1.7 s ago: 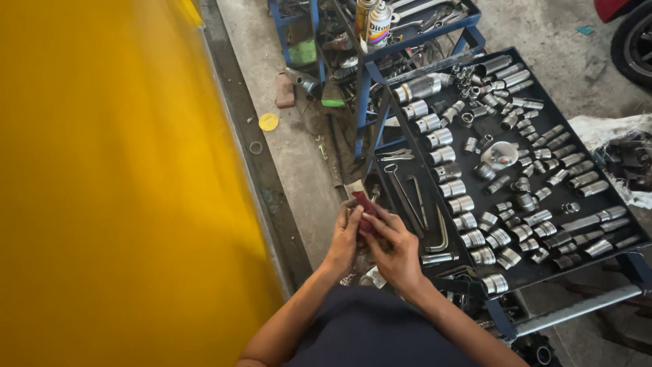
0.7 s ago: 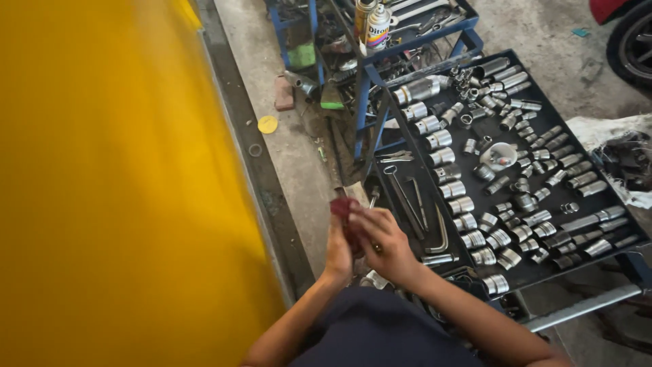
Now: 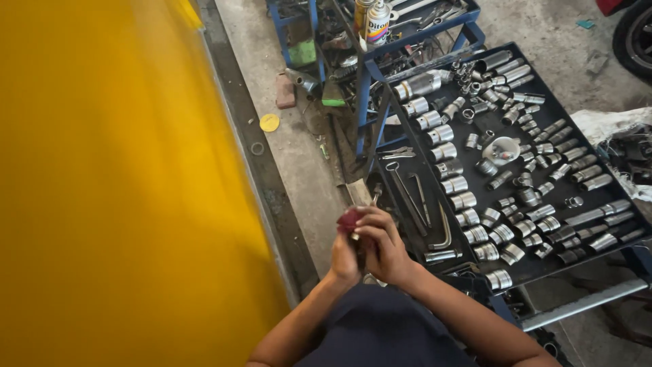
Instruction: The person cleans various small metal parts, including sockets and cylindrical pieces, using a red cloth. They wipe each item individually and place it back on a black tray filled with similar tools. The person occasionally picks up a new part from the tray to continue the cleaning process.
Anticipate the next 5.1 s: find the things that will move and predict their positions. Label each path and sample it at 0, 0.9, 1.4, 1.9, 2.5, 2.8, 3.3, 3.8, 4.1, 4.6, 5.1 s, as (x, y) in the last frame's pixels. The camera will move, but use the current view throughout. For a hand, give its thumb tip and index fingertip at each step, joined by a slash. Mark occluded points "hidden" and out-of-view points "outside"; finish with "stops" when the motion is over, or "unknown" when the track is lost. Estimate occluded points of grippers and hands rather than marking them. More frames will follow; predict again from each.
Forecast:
red cloth: (349, 220) (385, 243) (357, 236) (358, 229) (360, 221) (358, 225) (358, 220) (352, 218) (341, 223) (340, 219) (349, 228)
large chrome socket: (354, 238) (367, 226) (353, 219) (356, 227) (360, 238) (364, 238) (358, 235) hidden hidden hidden hidden
left hand: (340, 221)/(362, 210) (352, 218)/(376, 228) (339, 221)/(365, 222) (343, 215)/(369, 208) (348, 215)/(368, 224) (350, 218)/(367, 241) (341, 221)/(372, 228) (348, 208)/(363, 219) (341, 207)/(368, 218) (339, 211)/(361, 211) (344, 210)/(363, 220)
right hand: (367, 233)/(360, 223) (366, 237)/(377, 235) (365, 244)/(363, 222) (361, 236)/(360, 213) (375, 242)/(368, 220) (373, 236)/(369, 217) (375, 233)/(371, 216) (369, 230)/(362, 214) (370, 239)/(356, 222) (357, 234)/(348, 216) (378, 248)/(351, 230)

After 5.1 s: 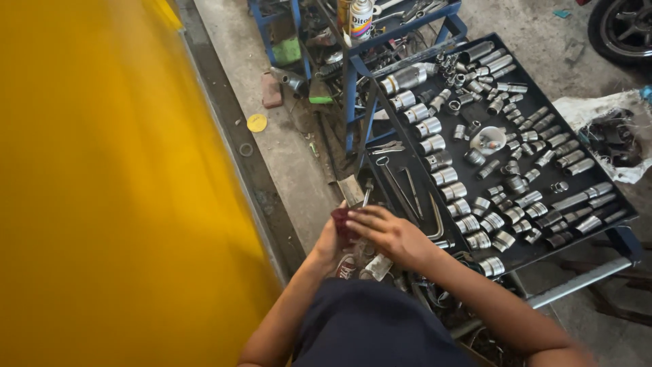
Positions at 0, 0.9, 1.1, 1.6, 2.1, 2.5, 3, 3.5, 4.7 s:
red cloth: (343, 223) (352, 231) (352, 230) (351, 220) (354, 216) (346, 223) (355, 225) (365, 220) (364, 219)
large chrome socket: hidden (355, 216) (355, 214) (354, 235) hidden hidden hidden (354, 216) (349, 209)
left hand: (337, 205)/(357, 214) (345, 204)/(362, 214) (332, 201)/(360, 209) (324, 206)/(357, 218) (351, 231)/(363, 244) (345, 228)/(366, 228) (345, 224)/(363, 203) (338, 221)/(366, 235) (335, 206)/(359, 214)
right hand: (374, 242)/(346, 225) (358, 250)/(353, 231) (363, 240)/(359, 217) (362, 238)/(359, 219) (374, 233)/(369, 216) (366, 243)/(359, 222) (362, 245)/(362, 222) (367, 230)/(366, 209) (362, 233)/(364, 217)

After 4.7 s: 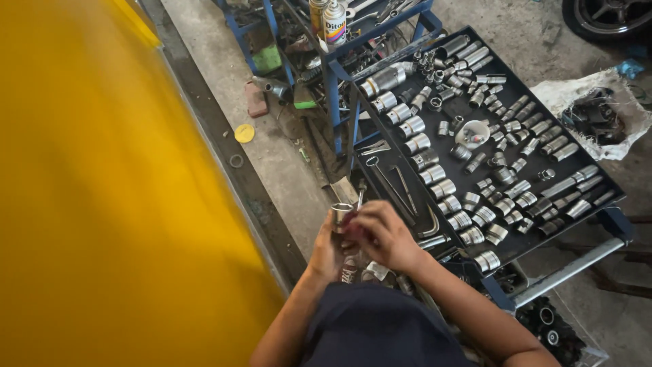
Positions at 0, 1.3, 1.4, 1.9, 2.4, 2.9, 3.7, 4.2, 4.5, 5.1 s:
red cloth: (354, 226) hidden hidden hidden hidden hidden (343, 225) (344, 225) (346, 218) (341, 208)
large chrome socket: (340, 216) (344, 236) (345, 235) hidden hidden hidden hidden hidden hidden hidden
left hand: (326, 214)/(351, 220) (327, 229)/(351, 217) (332, 224)/(360, 223) (347, 226)/(367, 220) (341, 220)/(368, 228) (336, 216)/(365, 212) (329, 211)/(349, 229) (338, 207)/(361, 216) (336, 206)/(352, 224) (321, 197)/(351, 199)
right hand: (354, 239)/(353, 225) (348, 238)/(332, 230) (356, 223)/(342, 211) (357, 239)/(342, 224) (357, 235)/(340, 216) (349, 251)/(329, 230) (365, 257)/(338, 235) (366, 247)/(344, 234) (364, 249)/(343, 237) (357, 231)/(340, 218)

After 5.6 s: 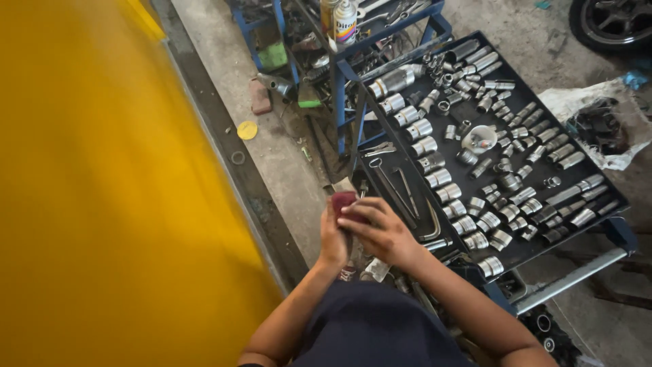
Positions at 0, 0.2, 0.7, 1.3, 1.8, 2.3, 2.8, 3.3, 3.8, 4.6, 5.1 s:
red cloth: (344, 204) (342, 198) (338, 199) (337, 199) (344, 188) (339, 201) (335, 212) (345, 222) (368, 204) (451, 263) (540, 272)
large chrome socket: hidden hidden hidden hidden (347, 213) (350, 212) (352, 211) (355, 211) (359, 218) (463, 233) (502, 249)
left hand: (326, 200)/(349, 196) (320, 195)/(347, 188) (323, 198)/(342, 195) (323, 194)/(342, 193) (336, 195)/(351, 197) (327, 201)/(345, 204) (320, 208)/(342, 209) (329, 215)/(355, 216) (364, 221)/(358, 203) (463, 251)/(481, 221) (497, 258)/(518, 242)
right hand: (358, 235)/(340, 220) (355, 219)/(342, 207) (356, 219)/(341, 207) (351, 229)/(333, 217) (353, 208)/(347, 194) (349, 231)/(338, 221) (357, 244)/(338, 234) (364, 247)/(349, 240) (384, 210)/(379, 198) (460, 242)/(445, 236) (544, 260)/(543, 263)

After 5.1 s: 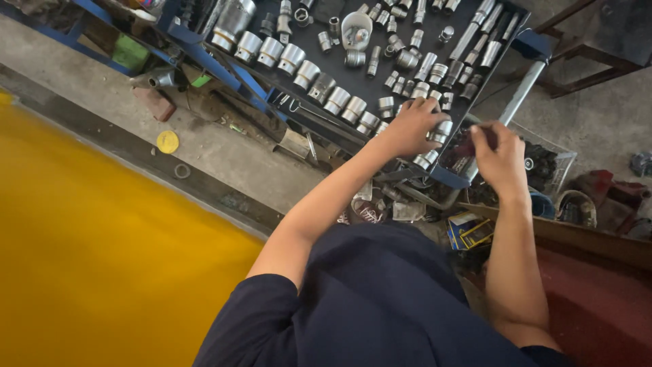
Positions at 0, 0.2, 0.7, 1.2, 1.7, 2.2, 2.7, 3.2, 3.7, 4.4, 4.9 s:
red cloth: (479, 141) (472, 119) (453, 104) (389, 145) (282, 189) (259, 224) (239, 240) (250, 248) (272, 247) (270, 255) (287, 224)
small chrome socket: (446, 101) (446, 101) (446, 101) (365, 134) (291, 164) hidden hidden hidden hidden hidden (269, 223)
left hand: (438, 146)/(449, 119) (436, 148)/(446, 121) (432, 141)/(434, 116) (361, 136)/(371, 126) (290, 162)/(309, 158) (258, 201)/(280, 192) (240, 220)/(257, 203) (254, 223)/(275, 205) (261, 223)/(283, 207) (261, 241)/(278, 225) (274, 227)/(261, 219)
right hand: (477, 128)/(479, 128) (460, 113)/(465, 110) (445, 114)/(456, 90) (377, 161)/(379, 139) (296, 195)/(279, 177) (275, 233)/(255, 224) (266, 250)/(240, 244) (274, 252)/(252, 251) (293, 252)/(272, 258) (295, 262)/(274, 266) (283, 231)/(271, 222)

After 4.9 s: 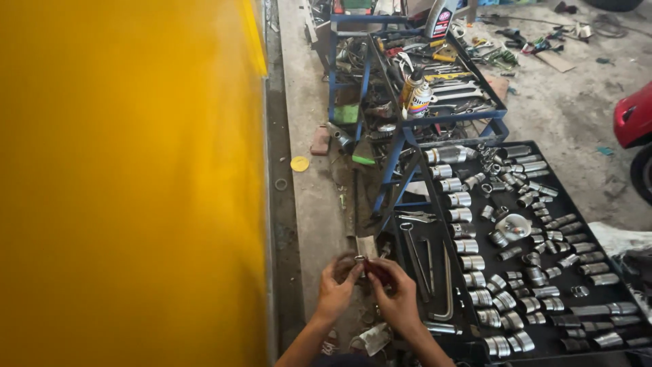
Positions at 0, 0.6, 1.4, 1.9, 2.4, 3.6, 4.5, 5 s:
red cloth: (379, 273) (370, 271) (369, 273) (371, 281) (376, 272) (375, 278) (371, 280) (367, 280)
small chrome socket: (360, 260) (358, 264) (357, 259) (359, 266) (366, 283) (363, 283) (360, 263) (373, 271)
left hand: (360, 266)/(356, 252) (352, 269)/(356, 258) (356, 272)/(352, 250) (361, 281)/(356, 253) (368, 288)/(369, 265) (366, 291)/(360, 255) (362, 272)/(356, 248) (373, 284)/(367, 255)
right hand: (371, 275)/(370, 260) (361, 277)/(362, 264) (362, 276)/(361, 262) (365, 281)/(362, 267) (368, 282)/(362, 266) (368, 280)/(364, 265) (372, 261)/(365, 256) (382, 266)/(365, 272)

